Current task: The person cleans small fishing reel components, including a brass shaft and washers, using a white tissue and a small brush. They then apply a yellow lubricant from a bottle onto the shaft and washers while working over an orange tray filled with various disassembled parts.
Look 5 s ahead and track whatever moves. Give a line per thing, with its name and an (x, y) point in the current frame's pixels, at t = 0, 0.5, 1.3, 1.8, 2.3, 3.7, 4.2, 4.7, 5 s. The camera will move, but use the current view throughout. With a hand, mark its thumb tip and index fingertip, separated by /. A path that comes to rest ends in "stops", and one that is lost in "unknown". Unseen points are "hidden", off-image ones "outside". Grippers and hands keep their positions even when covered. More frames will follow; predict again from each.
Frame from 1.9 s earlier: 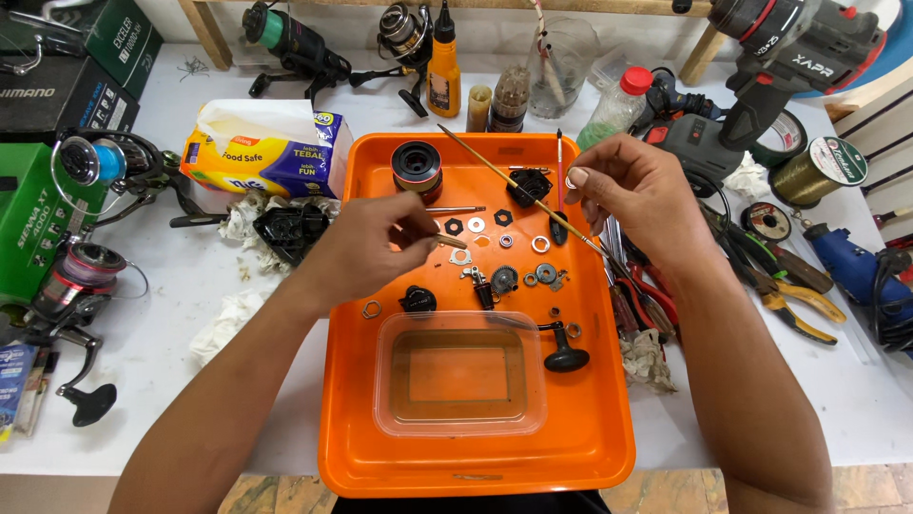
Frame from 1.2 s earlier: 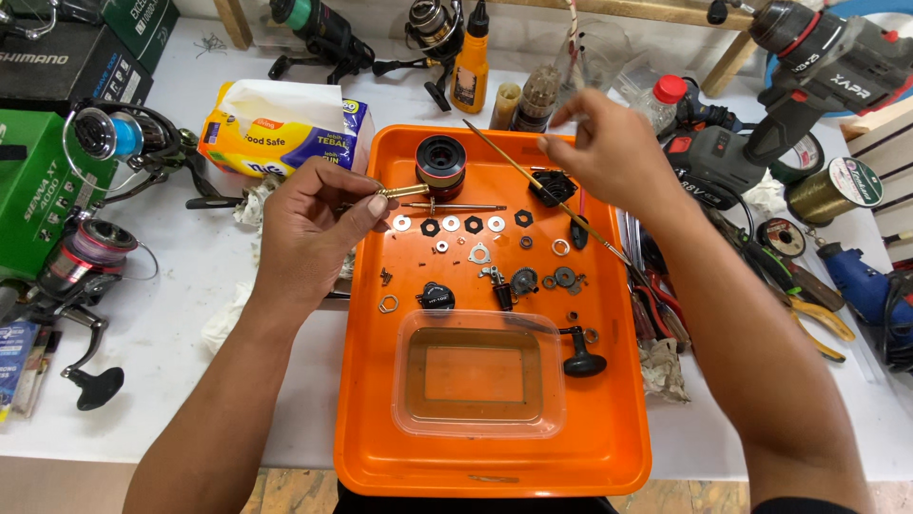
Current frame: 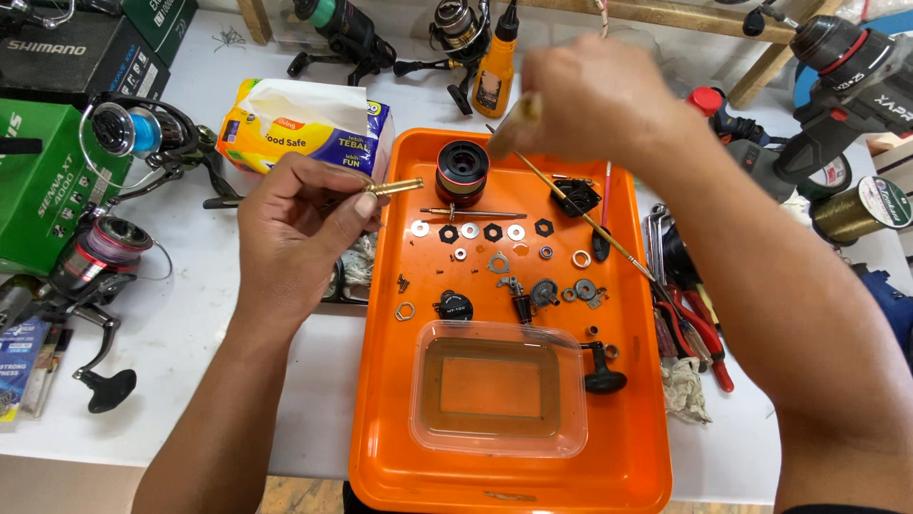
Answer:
brass shaft: (395, 187) (359, 170) (223, 121) (182, 120) (289, 154) (398, 197) (473, 243) (461, 243) (448, 230)
small silver ring bearing: (568, 294) (568, 294) (568, 294) (568, 294) (568, 294) (571, 294) (465, 300) hidden hidden
small tan grease tube: (514, 127) (419, 249) stops
crumpled white tissue: (250, 324) (250, 324) (250, 324) (273, 312) (499, 209) (509, 227) stops
left hand: (370, 199)/(353, 186) (333, 185)/(312, 174) (195, 147)/(168, 152) (153, 153)/(126, 150) (262, 176)/(239, 171) (377, 211)/(361, 199) (452, 254)/(448, 245) (440, 252)/(434, 246) (425, 243)/(417, 236)
right hand: (482, 157)/(531, 98) (421, 241)/(443, 226) (321, 316)/(335, 275) (306, 296)/(319, 282) (548, 220)/(515, 190) (584, 303)/(567, 287) (476, 306)/(473, 300) (433, 311)/(422, 300) (584, 186)/(591, 176)

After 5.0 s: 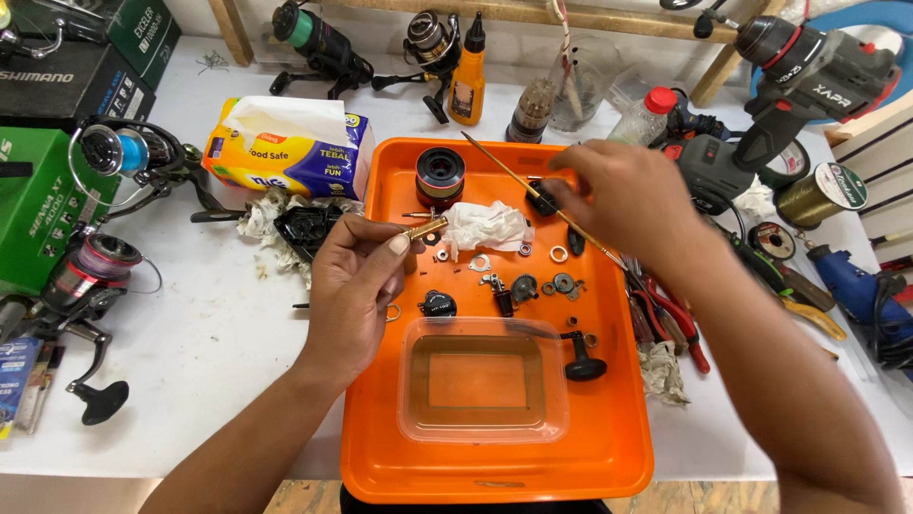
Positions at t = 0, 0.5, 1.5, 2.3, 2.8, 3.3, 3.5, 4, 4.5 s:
brass shaft: (424, 228) (412, 220) (384, 200) (348, 183) (387, 204) (457, 257) (460, 257) (460, 257) (467, 262)
small pink-handled brush: (580, 174) (586, 166) (575, 123) (401, 221) (494, 203) (539, 241) (535, 245) (542, 252) (559, 242)
left hand: (403, 242)/(395, 236) (390, 229)/(385, 216) (361, 209)/(357, 214) (328, 194)/(321, 188) (369, 211)/(361, 200) (439, 270)/(438, 252) (439, 271)/(441, 253) (441, 267)/(441, 255) (447, 271)/(450, 266)
right hand: (553, 183)/(558, 174) (593, 197)/(584, 197) (627, 102)/(616, 97) (407, 223)/(409, 222) (482, 222)/(475, 206) (521, 247)/(523, 235) (520, 248)/(521, 239) (522, 251)/(525, 246) (545, 241)/(543, 234)

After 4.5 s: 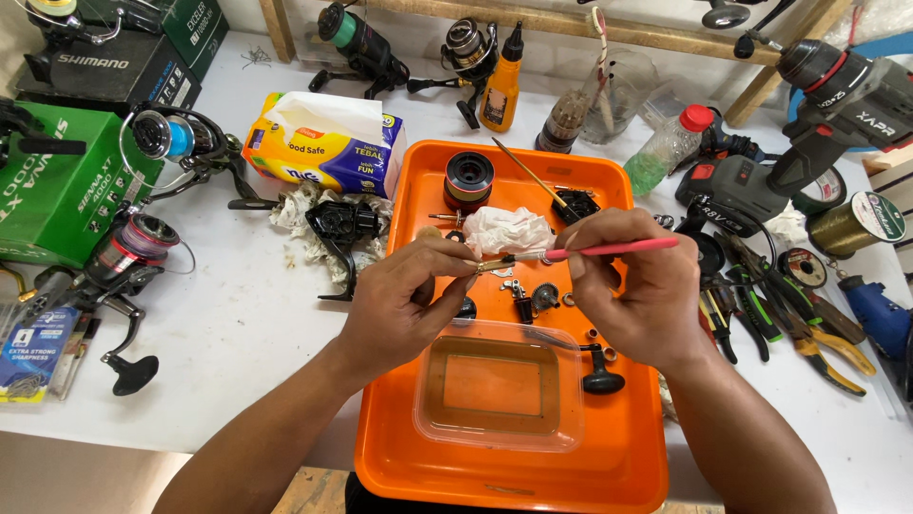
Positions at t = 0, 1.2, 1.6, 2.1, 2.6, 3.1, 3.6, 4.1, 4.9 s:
brass shaft: (494, 266) (493, 274) (485, 259) (479, 260) (476, 255) (480, 253) (491, 259) (477, 253) (473, 253)
small pink-handled brush: (588, 251) (582, 265) (591, 288) (569, 293) (548, 310) (523, 315) (550, 308) (565, 299) (560, 302)
left hand: (472, 273)/(477, 268) (476, 283)/(486, 284) (460, 269)/(458, 262) (465, 261)/(457, 260) (457, 257)/(456, 250) (457, 250)/(456, 253) (470, 269)/(466, 260) (456, 252)/(451, 257) (455, 254)/(450, 258)
right hand: (574, 250)/(572, 243) (562, 266)/(560, 260) (558, 278)/(548, 276) (536, 281)/(529, 282) (523, 293)/(509, 295) (513, 298)/(492, 304) (523, 288)/(509, 294) (538, 279)/(529, 282) (530, 283)/(518, 283)

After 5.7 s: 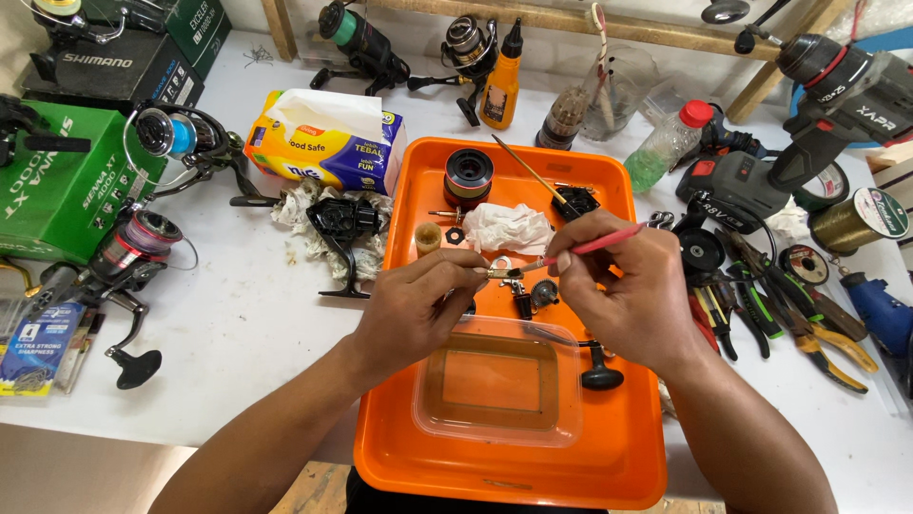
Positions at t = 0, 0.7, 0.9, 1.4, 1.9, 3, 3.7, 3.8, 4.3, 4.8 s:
brass shaft: (499, 274) (508, 289) (509, 291) (500, 267) (524, 314) (444, 215) (452, 222) (455, 225) (463, 232) (477, 244)
small pink-handled brush: (578, 250) (585, 243) (585, 245) (574, 271) (690, 212) (629, 236) (608, 153) (602, 150) (598, 160) (612, 173)
left hand: (481, 278)/(487, 283) (480, 292)/(491, 299) (480, 292)/(493, 299) (480, 276)/(480, 264) (511, 328)/(505, 326) (424, 225)/(408, 228) (433, 230)/(424, 226) (435, 232)/(426, 230) (444, 239)/(437, 236) (455, 248)/(452, 243)
right hand: (566, 253)/(548, 250) (571, 252)/(551, 249) (577, 259)/(558, 255) (546, 272)/(529, 272) (668, 203)/(643, 201) (642, 260)/(631, 246) (620, 174)/(626, 170) (617, 169)/(622, 165) (608, 174)/(624, 168) (530, 238)/(524, 219)

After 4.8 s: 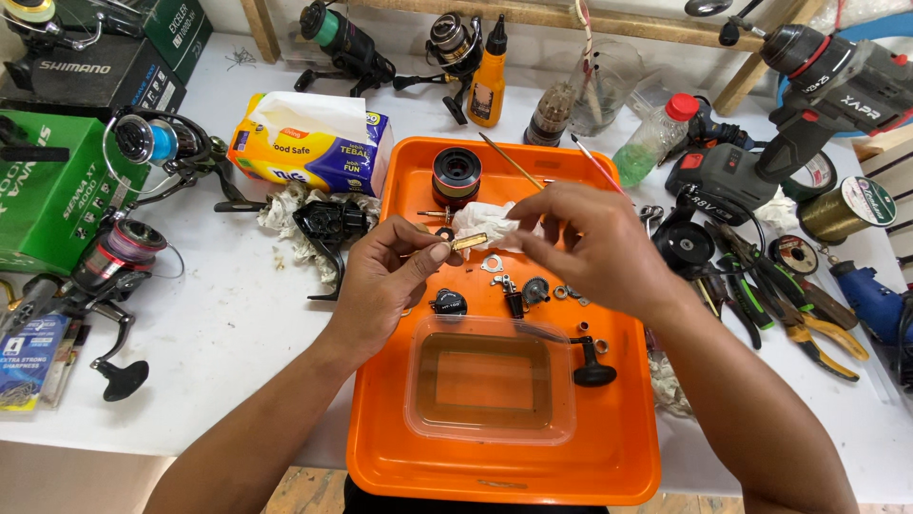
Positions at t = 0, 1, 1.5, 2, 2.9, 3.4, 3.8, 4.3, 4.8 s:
brass shaft: (466, 243) (439, 221) (446, 230) (478, 256) (500, 278) (498, 284) (489, 291) (474, 287) (478, 291)
small silver ring bearing: hidden (395, 283) (411, 294) (507, 252) (485, 279) stops
left hand: (444, 248)/(441, 243) (419, 232)/(415, 231) (427, 239)/(422, 235) (456, 268)/(445, 258) (475, 288)/(468, 279) (470, 283)/(470, 271) (493, 311)/(479, 264) (487, 312)/(457, 231) (495, 322)/(456, 221)
right hand: (519, 236)/(513, 217) (416, 298)/(418, 287) (417, 302)/(426, 294) (512, 265)/(508, 238) (490, 283)/(487, 267) (483, 287)/(479, 267) (476, 288)/(482, 274) (500, 295)/(478, 256) (517, 311)/(474, 249)

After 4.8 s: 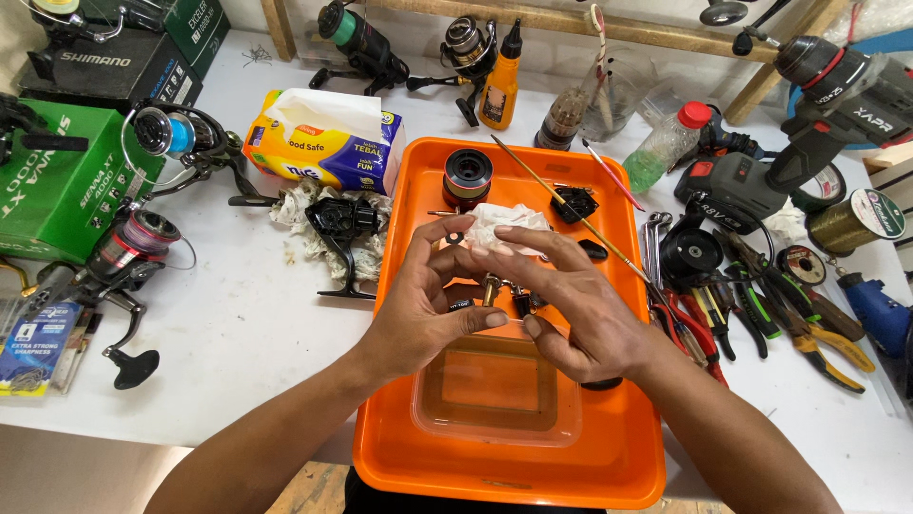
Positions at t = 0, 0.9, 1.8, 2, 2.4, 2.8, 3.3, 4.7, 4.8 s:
yellow lubricant bottle with black nozzle: (502, 86) (502, 86) (502, 86) (502, 86) (502, 86) (502, 86) (499, 79) (577, 289) (577, 289)
left hand: (506, 322)/(469, 221) (508, 325)/(476, 225) (503, 312)/(467, 221) (497, 304)/(459, 217) (502, 310)/(464, 220) (492, 301)/(458, 219) (496, 299)/(463, 222) (496, 313)/(493, 276) (495, 313)/(493, 276)
right hand: (530, 311)/(489, 248) (499, 297)/(492, 262) (511, 310)/(490, 245) (575, 297)/(548, 240) (550, 197)/(545, 177) (499, 95)/(534, 72) (502, 100)/(501, 102) (609, 306)/(593, 280) (610, 306)/(592, 281)

